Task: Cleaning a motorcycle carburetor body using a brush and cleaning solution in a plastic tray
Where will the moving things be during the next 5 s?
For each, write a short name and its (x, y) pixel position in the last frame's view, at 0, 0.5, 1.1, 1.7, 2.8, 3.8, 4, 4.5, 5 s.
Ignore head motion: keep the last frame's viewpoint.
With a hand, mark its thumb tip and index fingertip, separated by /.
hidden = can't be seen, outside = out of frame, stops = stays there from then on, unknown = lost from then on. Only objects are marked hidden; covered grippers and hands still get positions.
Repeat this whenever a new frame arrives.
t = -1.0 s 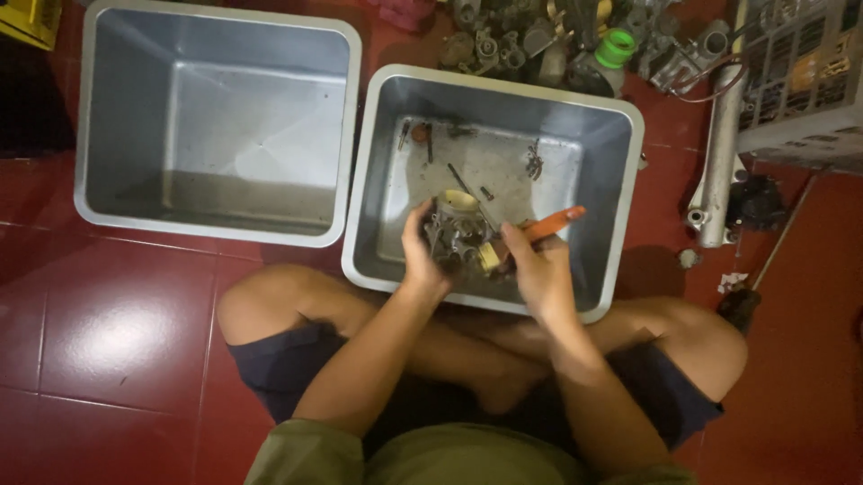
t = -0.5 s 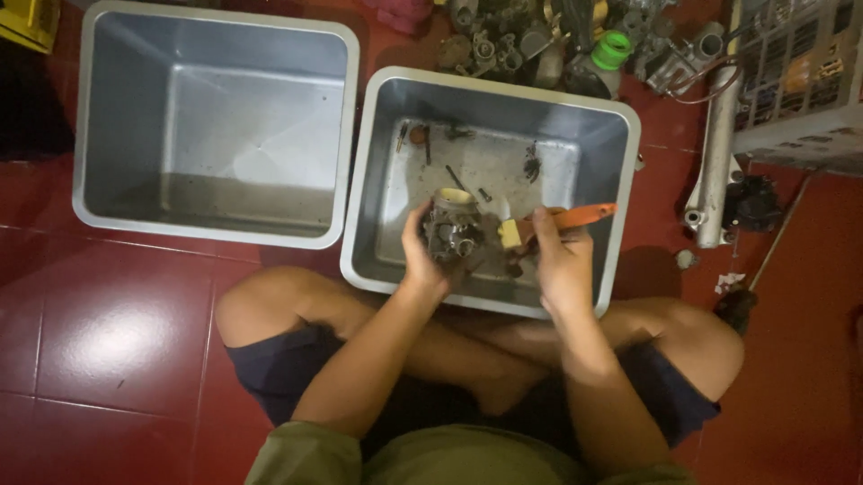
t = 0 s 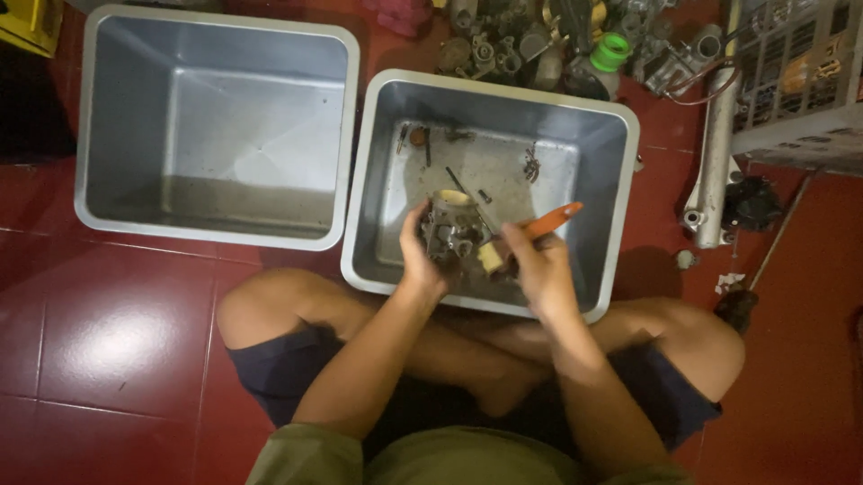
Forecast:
metal carburetor body: (453, 230) (454, 226) (451, 218) (455, 217) (454, 217) (479, 249) stops
orange-handled paintbrush: (529, 233) (548, 229) (560, 237) (530, 239) (496, 278) (579, 235) (546, 235) (566, 226) (550, 236)
left hand: (423, 203)/(448, 202) (423, 198)/(438, 199) (417, 191)/(435, 192) (425, 194)/(422, 190) (424, 189)/(420, 188) (484, 216)/(483, 202) (494, 228)/(491, 211) (486, 220)/(484, 207) (479, 220)/(483, 202)
right hand: (509, 223)/(509, 243) (529, 219)/(519, 237) (528, 226)/(525, 236) (496, 239)/(504, 245) (476, 264)/(470, 257) (553, 224)/(553, 235) (519, 234)/(531, 254) (549, 218)/(542, 234) (525, 235)/(521, 250)

